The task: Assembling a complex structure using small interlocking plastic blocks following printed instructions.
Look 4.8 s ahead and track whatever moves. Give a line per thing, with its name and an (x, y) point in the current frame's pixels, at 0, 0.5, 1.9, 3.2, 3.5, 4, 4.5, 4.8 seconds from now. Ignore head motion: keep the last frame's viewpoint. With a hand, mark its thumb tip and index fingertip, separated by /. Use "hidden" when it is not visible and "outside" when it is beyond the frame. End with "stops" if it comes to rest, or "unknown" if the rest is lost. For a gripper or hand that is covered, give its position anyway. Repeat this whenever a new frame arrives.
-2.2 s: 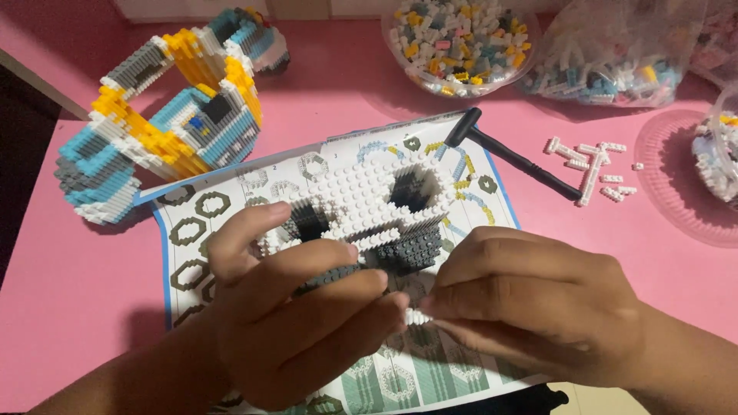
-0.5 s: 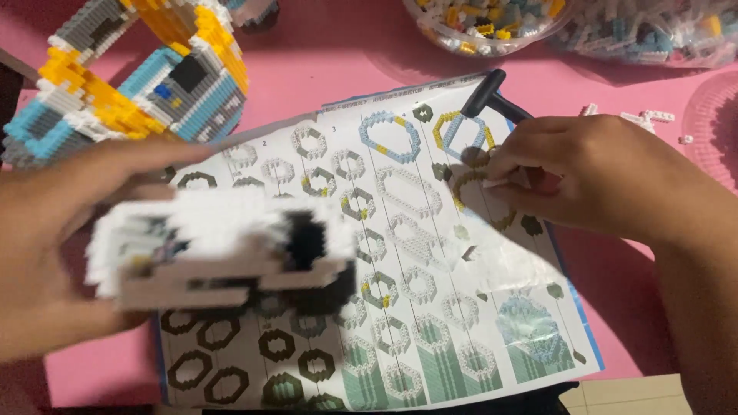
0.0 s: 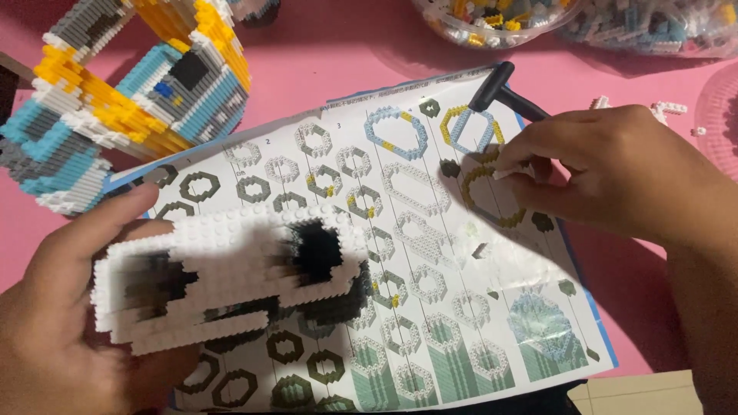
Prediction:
white and dark gray block model: (233, 280) (264, 276) (157, 287) (182, 284) (193, 281) (193, 314) (251, 328) (276, 296)
small white brick: (497, 173) (463, 281) (301, 305) (285, 307) (314, 302) hidden hidden hidden
left hand: (204, 338)/(140, 185) (263, 329)/(170, 276) (230, 315)/(230, 319) (245, 307)/(234, 314) (235, 316)/(232, 319) outside/(36, 299) (286, 361)/(250, 310) (327, 290)/(307, 299)
right hand: (515, 181)/(511, 170) (474, 285)/(458, 284) (328, 334)/(307, 296) (331, 355)/(284, 305) (329, 335)/(316, 305) (381, 311)/(389, 230) (459, 218)/(436, 97) (551, 88)/(545, 98)

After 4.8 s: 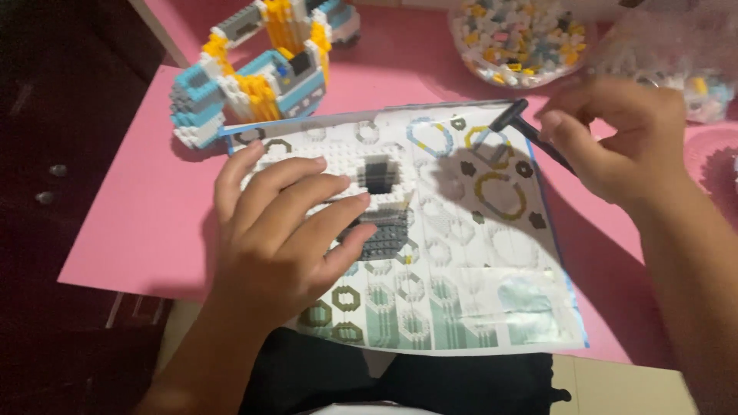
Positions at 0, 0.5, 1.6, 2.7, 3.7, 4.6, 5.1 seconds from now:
white and dark gray block model: (340, 198) (345, 190) (343, 191) (344, 180) (342, 187) (342, 192) (344, 194)
small white brick: hidden hidden hidden (405, 214) (398, 216) (393, 213) (390, 210)
left hand: (369, 211)/(359, 206) (367, 220)/(336, 208) (364, 230)/(333, 206) (363, 190)/(366, 193) stops
right hand: (546, 109)/(542, 116) (545, 152)/(550, 165) (527, 193)/(514, 172) (413, 221)/(412, 202) (407, 224)/(407, 205) (402, 220)/(399, 204) (393, 218)/(391, 202)

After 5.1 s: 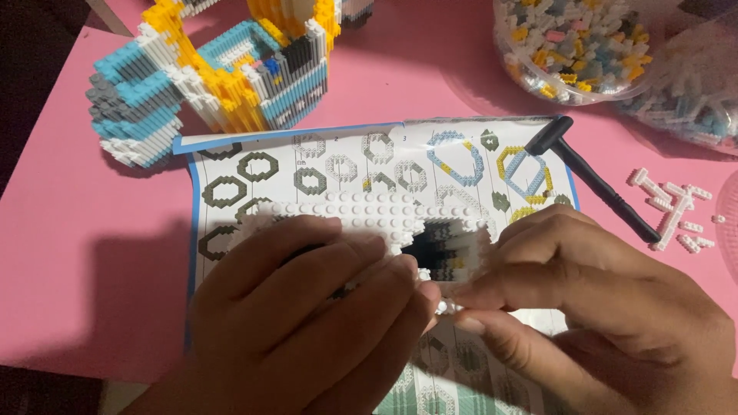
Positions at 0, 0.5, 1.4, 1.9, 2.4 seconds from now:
white and dark gray block model: (367, 257) (368, 255) (367, 254) (355, 254) (312, 260)
left hand: (424, 290)/(422, 291) (430, 290)/(422, 295) (434, 294)/(425, 294) (450, 311)/(420, 305) (189, 335)/(188, 249)
right hand: (454, 320)/(449, 295) (459, 326)/(463, 285) (468, 331)/(452, 288) (649, 166)/(619, 162) (737, 113)/(647, 120)

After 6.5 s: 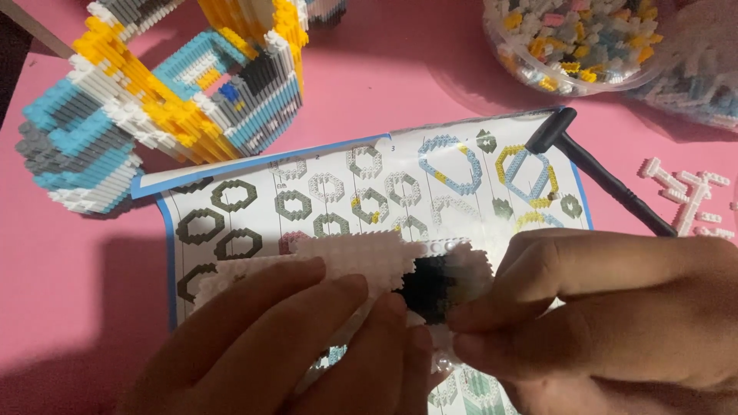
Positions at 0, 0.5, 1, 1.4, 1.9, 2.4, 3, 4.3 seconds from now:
white and dark gray block model: (344, 294) (344, 298) (346, 299) (346, 314) (350, 316) (354, 315) (353, 313) (353, 306)
left hand: (429, 272)/(436, 259) (418, 332)/(418, 337) (431, 336)/(411, 326) (425, 341)/(408, 343) (432, 364)/(434, 364) (438, 360)/(442, 362) (444, 335)/(419, 345) (457, 329)/(417, 334)

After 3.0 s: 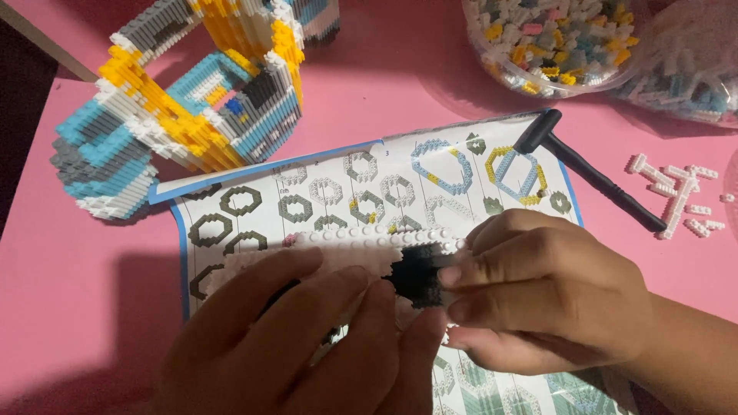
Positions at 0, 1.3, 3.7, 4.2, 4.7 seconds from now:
white and dark gray block model: (343, 288) (346, 284) (320, 279) stops
left hand: (423, 303)/(399, 311) (440, 303)/(399, 303) unknown
right hand: (453, 333)/(456, 304) (726, 157)/(673, 130) outside (734, 228)/outside outside

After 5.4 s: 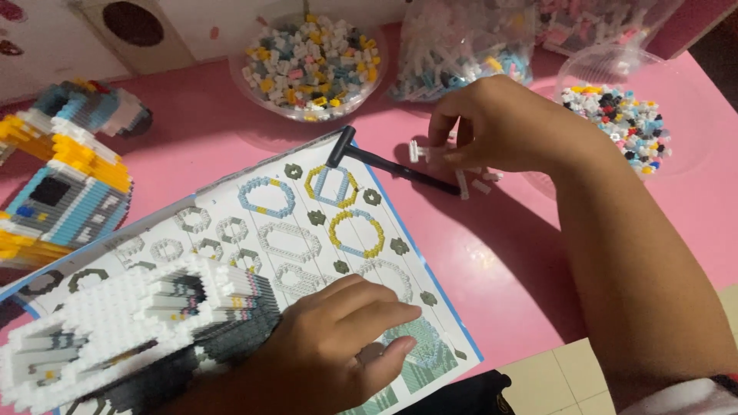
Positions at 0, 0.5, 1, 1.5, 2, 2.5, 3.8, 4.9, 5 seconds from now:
T-shaped cluster of white bricks: (423, 151) (369, 252) (363, 256) (360, 216) (359, 243) (354, 253) (356, 260) hidden hidden
left hand: (410, 334)/(415, 316) (372, 276)/(367, 237) (357, 269)/(368, 258) (377, 292)/(397, 272) (361, 266)/(356, 243) (347, 264)/(352, 261) (352, 268)/(362, 296) (241, 399)/(195, 379) (156, 385)/(76, 332)
right hand: (429, 160)/(443, 155) (389, 265)/(384, 254) (376, 257)/(389, 258) (383, 222)/(395, 223) (373, 249)/(358, 243) (366, 259)/(378, 255) (385, 210)/(423, 216) (238, 259)/(225, 250) (185, 286)/(170, 258)

